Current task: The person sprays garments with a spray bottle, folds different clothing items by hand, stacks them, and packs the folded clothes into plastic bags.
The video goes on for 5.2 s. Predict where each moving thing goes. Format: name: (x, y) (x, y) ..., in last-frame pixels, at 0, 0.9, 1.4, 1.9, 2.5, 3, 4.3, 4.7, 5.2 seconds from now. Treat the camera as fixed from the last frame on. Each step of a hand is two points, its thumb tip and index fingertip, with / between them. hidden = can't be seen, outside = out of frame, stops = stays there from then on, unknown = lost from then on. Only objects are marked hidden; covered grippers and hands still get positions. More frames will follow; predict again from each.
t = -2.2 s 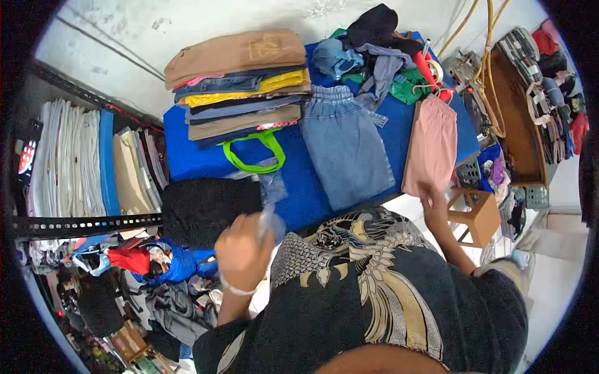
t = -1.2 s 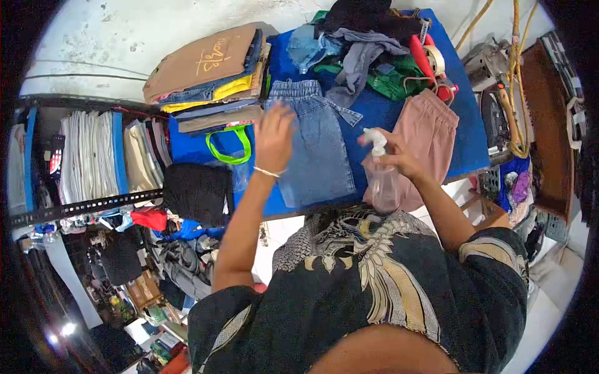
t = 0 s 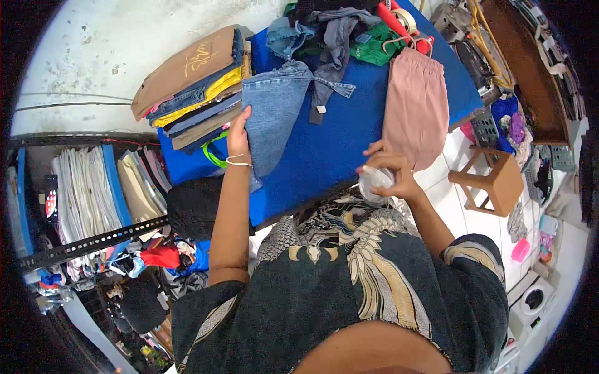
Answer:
clear spray bottle: (375, 185) (389, 169) (381, 77) stops
folded blue jeans with elastic waist: (274, 117) (299, 122) (326, 145) stops
black bra: (328, 5) (328, 5) (328, 5) outside outside outside (265, 67) (278, 128) (294, 117)
left hand: (247, 108)/(258, 105) (265, 123)/(290, 120) (291, 99)/(297, 90) (300, 93)/(304, 85) (262, 77)/(265, 66) (281, 26)/(226, 5) (239, 97)/(216, 73) (266, 108)/(220, 71) (274, 93)/(257, 74)
right hand: (373, 192)/(365, 169) (391, 169)/(377, 151) (381, 69)/(380, 54) outside outside unknown

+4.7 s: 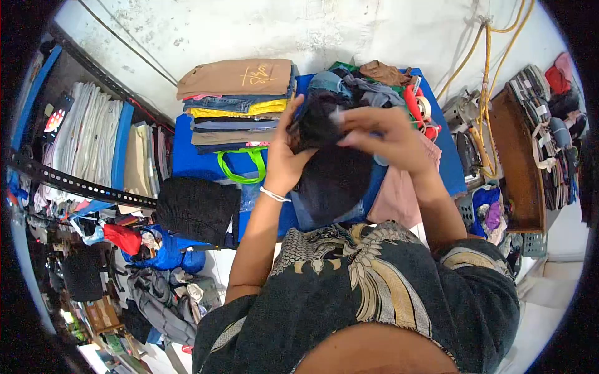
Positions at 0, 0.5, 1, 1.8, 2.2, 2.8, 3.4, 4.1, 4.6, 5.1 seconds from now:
black bra: (329, 159) (330, 157) (319, 144) (312, 152) (323, 141) stops
brown lace bra: (382, 72) (382, 72) (382, 72) (382, 72) (382, 72) (381, 73) (363, 6) (225, 136) (263, 139) (307, 153)
left hand: (324, 142)/(302, 99) (325, 133)/(315, 113) (295, 145)/(294, 149) (297, 161)/(287, 146) (320, 144)/(299, 125) (312, 159)/(310, 132) (320, 48)/(282, 11) (220, 70)/(242, 35) (267, 147)/(270, 109) (310, 165)/(320, 158)
right hand: (354, 128)/(345, 123) (345, 156)/(349, 126) (326, 145)/(336, 129) (331, 142)/(313, 137) (333, 152)/(318, 141) (391, 70)/(392, 65) outside (279, 98)/(267, 88) (251, 90)/(233, 61) (309, 142)/(297, 120)

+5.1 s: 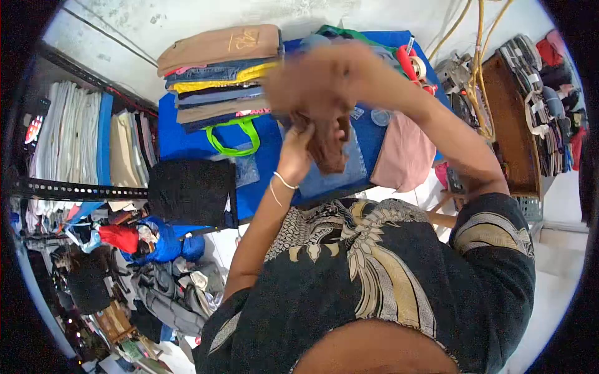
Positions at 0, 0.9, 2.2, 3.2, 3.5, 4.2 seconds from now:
brown lace bra: (314, 108) (339, 150) (338, 169) stops
gray bra: (364, 66) (364, 71) outside outside (340, 25) (320, 121)
left hand: (311, 125)/(322, 117) (314, 169)/(309, 154) outside (388, 11)/outside (310, 13)/(320, 18) (300, 139)/(291, 119)
right hand: (317, 93)/(300, 71) (342, 58)/(342, 46) unknown

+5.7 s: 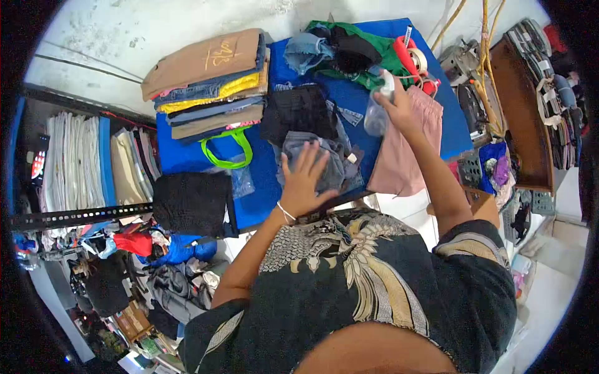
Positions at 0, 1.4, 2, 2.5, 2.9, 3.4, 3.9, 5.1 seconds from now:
clear spray bottle: (378, 108) (463, 122) (461, 114) (458, 107) stops
gray bra: (318, 161) (307, 154) (307, 154) hidden hidden hidden hidden hidden
folded pink pants: (404, 150) (425, 123) (432, 65) (308, 145) (310, 146) (320, 139) (345, 129) (361, 153)
black bra: (354, 50) (354, 50) (354, 50) (354, 50) (354, 50) (354, 50) (357, 59) (346, 95)
left hand: (333, 188)/(324, 151) (412, 126)/(423, 129) (404, 56)/(398, 35) (286, 155)/(280, 146) (282, 137)/(265, 119) (308, 131)/(277, 115) (341, 99)/(321, 78) (297, 164)/(361, 133)
right hand: (378, 99)/(384, 76) (470, 120)/(485, 116) (448, 93)/(455, 72) (325, 115)/(320, 112) (327, 121)/(336, 109) (335, 105)/(335, 115) (363, 52)/(372, 43) (365, 37)/(355, 30)

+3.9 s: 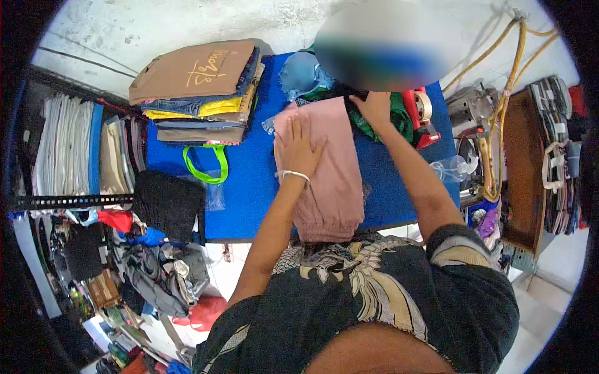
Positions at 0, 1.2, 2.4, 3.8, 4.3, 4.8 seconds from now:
folded pink pants: (323, 168) (288, 272) stops
black bra: (356, 93) (313, 160) (321, 116) (308, 164) (286, 264) (286, 264)
light blue bra: (304, 75) (304, 75) (304, 75) (301, 70) (288, 17) (334, 230)
left hand: (323, 140)/(305, 113) (240, 229)/(312, 211) (280, 128)/(308, 140) (331, 169)/(309, 140) (283, 133)/(213, 106) (227, 202)/(293, 150)
right hand: (362, 89)/(375, 79) (345, 97)/(339, 81) (349, 94)/(337, 77) (317, 83)/(312, 78) outside unknown

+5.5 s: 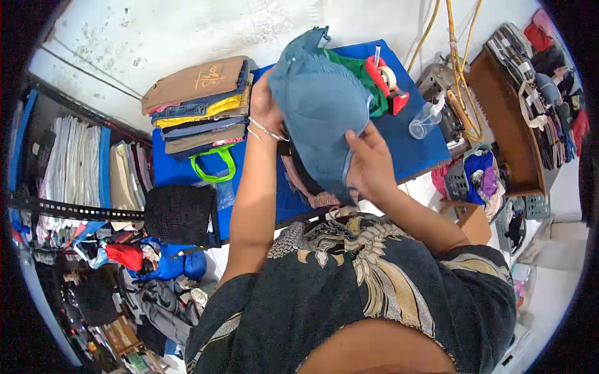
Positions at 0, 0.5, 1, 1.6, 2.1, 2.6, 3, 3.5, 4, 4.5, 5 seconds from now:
clear spray bottle: (427, 119) (427, 119) (427, 119) (427, 119) (427, 119) (422, 116) (419, 132) (381, 120) (358, 98) (358, 98) hidden
light blue bra: (320, 108) (331, 141) (338, 120) (338, 108) (327, 141) (321, 146) (321, 144) stops
folded tan shirt with gold lettering: (194, 82) (194, 82) (194, 82) (194, 82) (194, 82) (194, 82) (194, 82) (194, 82) (188, 84) (189, 85) (179, 77)
left hand: (273, 69)/(295, 61) (303, 98)/(293, 91) (303, 73)/(310, 73) (293, 73)/(299, 70) (295, 100)/(292, 93) (324, 132)/(307, 107) (317, 135)/(299, 108) (273, 114)/(248, 101) (222, 81)/(221, 73) (221, 85)/(216, 80) (177, 99)/(189, 78)
right hand: (350, 132)/(344, 112) (343, 175)/(340, 175) (346, 180)/(338, 172) (353, 147)/(347, 129) (355, 186)/(352, 182) (407, 114)/(427, 97) (415, 115)/(420, 102) (374, 112)/(373, 100) (304, 60)/(300, 60) (236, 56)/(244, 69) (200, 44)/(200, 46)

